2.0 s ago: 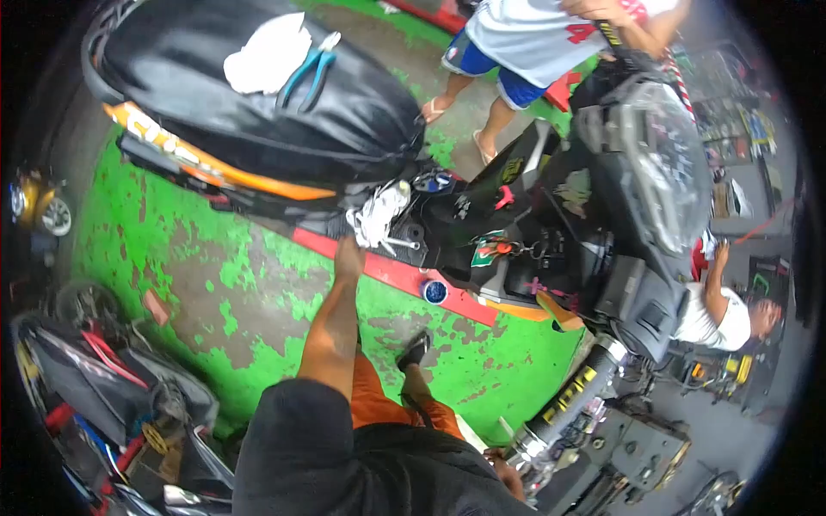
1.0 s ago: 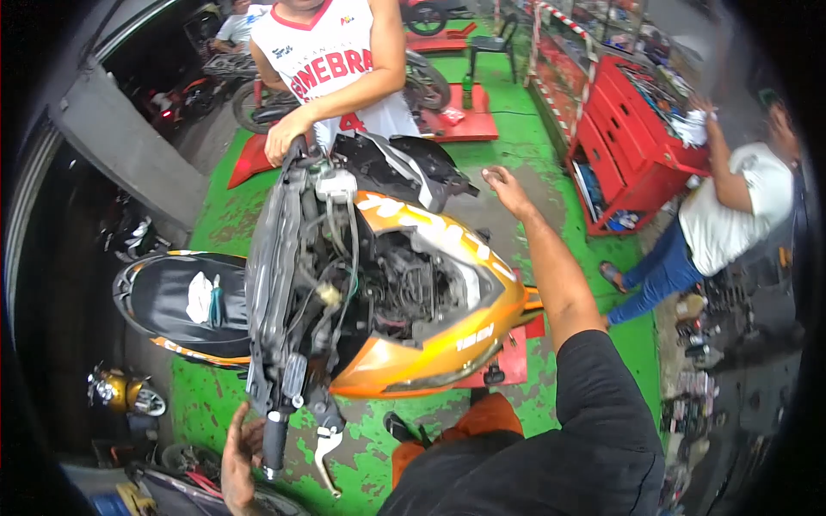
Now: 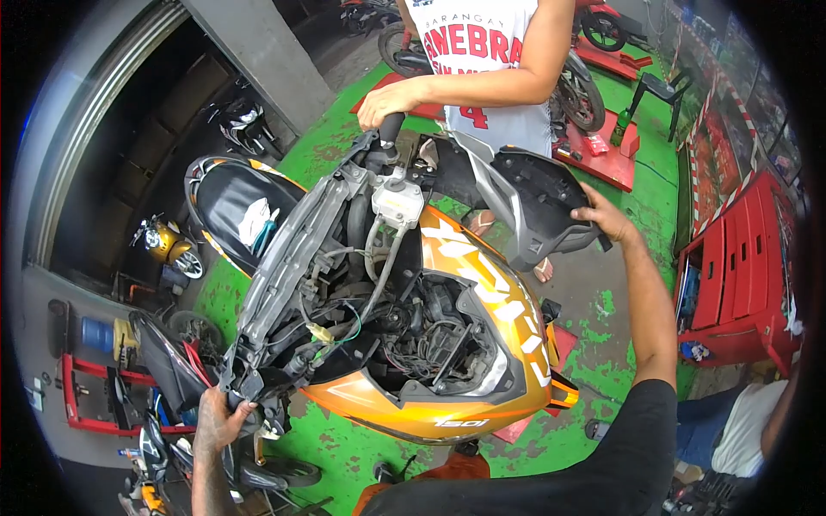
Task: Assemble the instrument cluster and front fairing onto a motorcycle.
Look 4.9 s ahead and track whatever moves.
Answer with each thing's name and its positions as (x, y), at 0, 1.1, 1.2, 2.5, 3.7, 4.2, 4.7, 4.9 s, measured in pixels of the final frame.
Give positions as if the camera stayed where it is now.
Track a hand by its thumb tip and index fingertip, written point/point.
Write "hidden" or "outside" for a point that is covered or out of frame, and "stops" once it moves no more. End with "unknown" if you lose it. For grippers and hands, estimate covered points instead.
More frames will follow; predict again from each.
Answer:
orange, black and silver handlebar fairing: (516, 196) (380, 329) (369, 329) (477, 273) (516, 209) (547, 195) (466, 268) (485, 254)
motorcycle handlebar with instrument cluster: (310, 258) (313, 275) (310, 270) (313, 264) (308, 264) (320, 255) stops
left hand: (254, 405)/(242, 390) (274, 412)/(259, 358) (273, 413)/(259, 358) (263, 396)/(253, 370) (264, 400)/(255, 377) (266, 401)/(256, 372) (267, 402)/(253, 391) (267, 402)/(251, 391)
right hand: (572, 215)/(566, 183) (527, 300)/(541, 328) (511, 306)/(535, 330) (541, 230)/(498, 234) (552, 173)/(531, 175) (557, 180)/(537, 187) (510, 187)/(481, 206) (519, 187)/(500, 203)

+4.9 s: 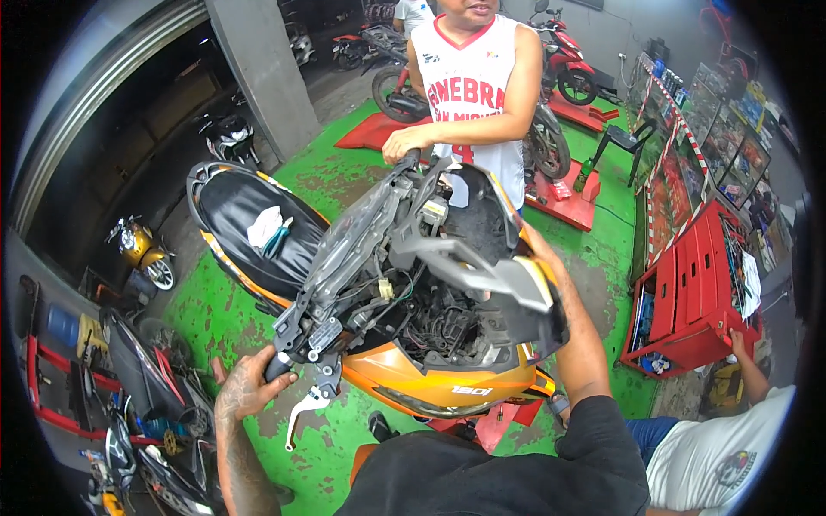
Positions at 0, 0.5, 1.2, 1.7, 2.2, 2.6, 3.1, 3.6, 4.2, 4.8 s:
orange, black and silver handlebar fairing: (488, 252) (482, 243) (484, 277) (506, 262) (477, 283) (493, 272) (502, 254) (460, 260) (476, 269) (471, 255)
motorcycle handlebar with instrument cluster: (359, 248) (351, 249) (351, 259) (338, 262) (351, 246) stops
left hand: (295, 379)/(275, 372) (290, 383)/(275, 365) (277, 367)/(264, 349) (276, 370)/(265, 348) (506, 396)/(473, 306) (523, 332)/(487, 269) (534, 276)/(511, 224) (407, 304)/(424, 243) (429, 317)/(456, 274) (441, 303)/(451, 263)
right hand: (509, 209)/(492, 222) (511, 214)/(495, 222) (519, 216)/(499, 234) (518, 220)/(501, 225) (510, 215)/(485, 225) (508, 219)/(486, 226) (501, 202)/(485, 210) (490, 203)/(469, 215) (504, 225)/(488, 224) (498, 238)/(481, 242)

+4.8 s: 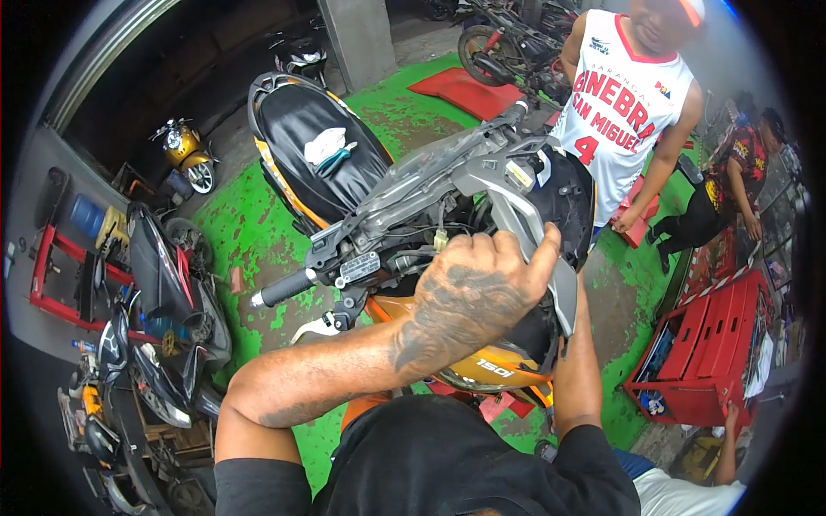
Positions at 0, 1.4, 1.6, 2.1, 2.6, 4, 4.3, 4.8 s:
orange, black and silver handlebar fairing: (549, 232) (475, 188) (441, 180) (423, 182) (433, 196) (445, 211) (487, 220) (521, 225)
left hand: (523, 270)/(546, 232) (401, 152)/(418, 132) (379, 169)/(381, 128) (316, 130)/(320, 122) (327, 142)/(322, 133) (343, 186)/(350, 155) (420, 251)/(426, 231) (523, 260)/(519, 254)
right hand: (571, 225)/(552, 223) (560, 186)/(534, 179) (531, 151)/(506, 142) (511, 126)/(496, 125) (509, 132)/(499, 126) (515, 125)/(502, 122) (522, 122)/(498, 120) (537, 137)/(520, 131)

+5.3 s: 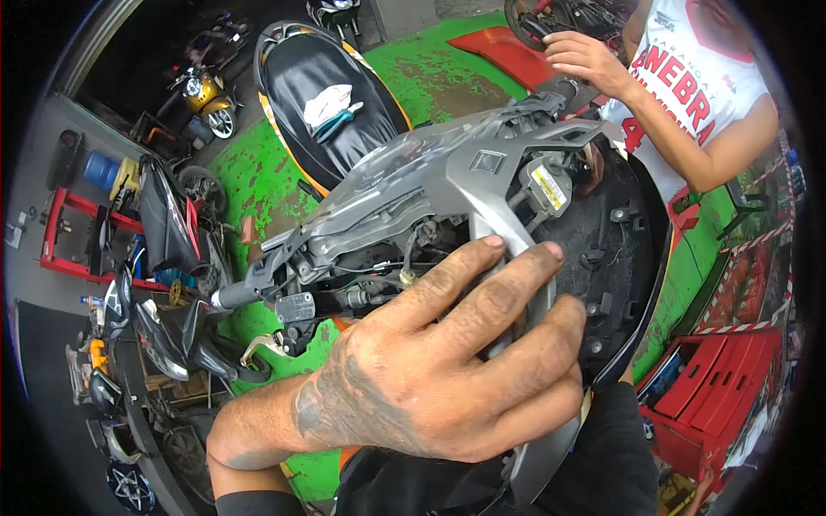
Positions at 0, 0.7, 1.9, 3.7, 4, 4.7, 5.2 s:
orange, black and silver handlebar fairing: (568, 258) (583, 247) (511, 273) (541, 248) (545, 232) (532, 211) (530, 213)
left hand: (534, 354)/(533, 364) (547, 352)/(543, 359) (390, 309)/(387, 297) (380, 169)/(415, 146) (409, 169)/(433, 139) (379, 337)/(414, 308) (416, 273)/(440, 273)
right hand: (585, 183)/(559, 178) (598, 164)/(573, 156) (608, 144)/(585, 129) (523, 254)/(541, 228) (542, 270)/(557, 243) (600, 282)/(556, 230) (606, 278)/(534, 237)

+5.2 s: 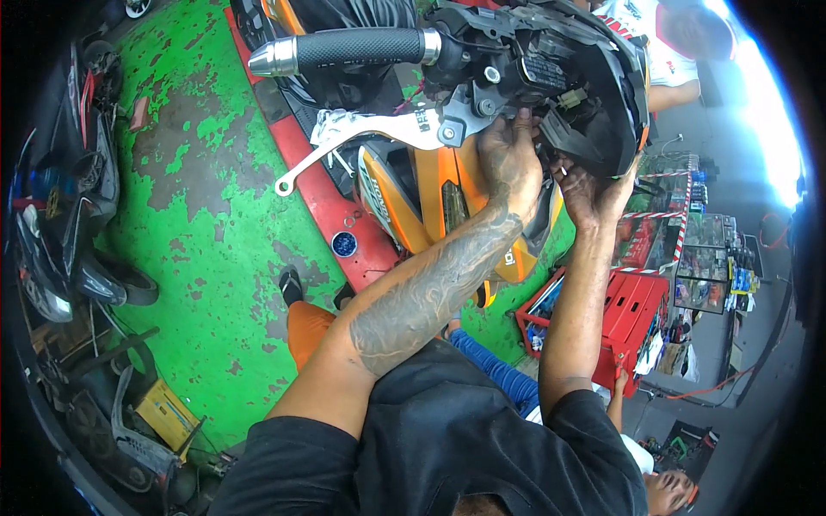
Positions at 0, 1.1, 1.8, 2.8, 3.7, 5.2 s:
orange, black and silver handlebar fairing: (600, 101) (597, 105) (570, 98) (536, 79) (563, 78) (584, 40)
motorcycle handlebar with instrument cluster: (510, 52) (510, 52) (510, 52) (429, 47) (462, 43) (568, 36)
left hand: (521, 106)/(529, 114) (524, 104)/(538, 109) (497, 130)/(503, 122) (393, 35)/outside (456, 71)/outside (439, 43)/(476, 16)
right hand: (645, 151)/(593, 116) (634, 159)/(586, 124) (609, 162)/(570, 126) (609, 144)/(566, 124) (649, 96)/(630, 93) (506, 114)/(571, 95)

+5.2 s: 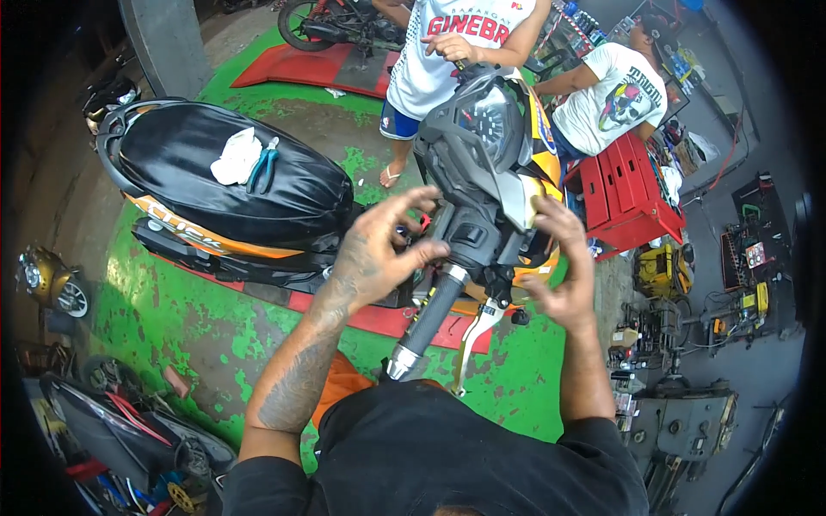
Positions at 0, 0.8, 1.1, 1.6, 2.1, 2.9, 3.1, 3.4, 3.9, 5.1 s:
orange, black and silver handlebar fairing: (516, 148) (543, 167) (542, 162) (549, 156) (527, 162) (544, 157) (545, 158) (544, 158) (526, 155) (553, 185)
left hand: (446, 247)/(432, 188) (462, 179)/(457, 120) (455, 175)/(451, 121) (440, 170)/(439, 120) (443, 173)/(452, 136) (450, 171)/(465, 145) (449, 168)/(463, 147) (447, 169)/(463, 148) (427, 156)/(441, 139) (484, 213)/(482, 204)
right hand: (525, 267)/(542, 212) (585, 176)/(574, 190) (588, 173)/(572, 195) (579, 169)/(576, 185) (582, 172)/(559, 186) (590, 175)/(581, 196) (590, 180)/(581, 200) (593, 188)/(583, 205) (574, 165)/(568, 181) (577, 283)/(566, 265)

